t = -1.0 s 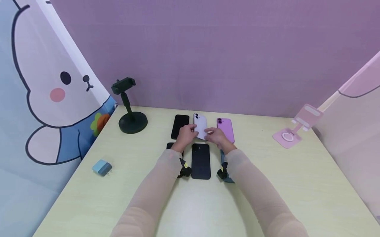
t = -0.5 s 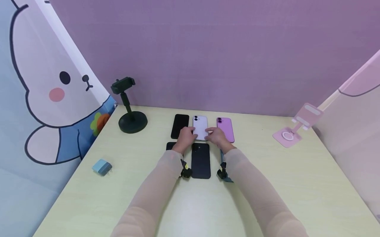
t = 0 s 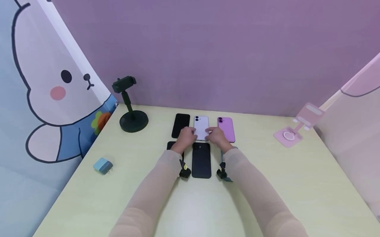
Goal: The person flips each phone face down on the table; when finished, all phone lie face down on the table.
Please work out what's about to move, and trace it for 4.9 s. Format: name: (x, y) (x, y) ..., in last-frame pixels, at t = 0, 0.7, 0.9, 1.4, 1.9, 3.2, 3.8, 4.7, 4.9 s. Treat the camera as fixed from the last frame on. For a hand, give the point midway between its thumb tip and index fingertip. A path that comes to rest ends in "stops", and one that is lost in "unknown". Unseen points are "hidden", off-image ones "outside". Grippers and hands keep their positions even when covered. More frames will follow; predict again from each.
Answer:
left hand: (195, 132) (174, 127) (174, 128) (172, 131) (172, 131) (178, 128) (179, 124) (177, 122) (176, 122)
right hand: (204, 134) (185, 131) (184, 131) (184, 131) (184, 131) (181, 124) (181, 124) (181, 127) (180, 128)

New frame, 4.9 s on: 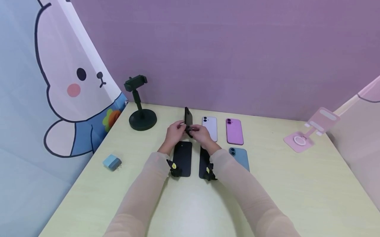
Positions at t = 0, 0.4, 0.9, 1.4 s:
left hand: (184, 122) (183, 124) (180, 128) (179, 130)

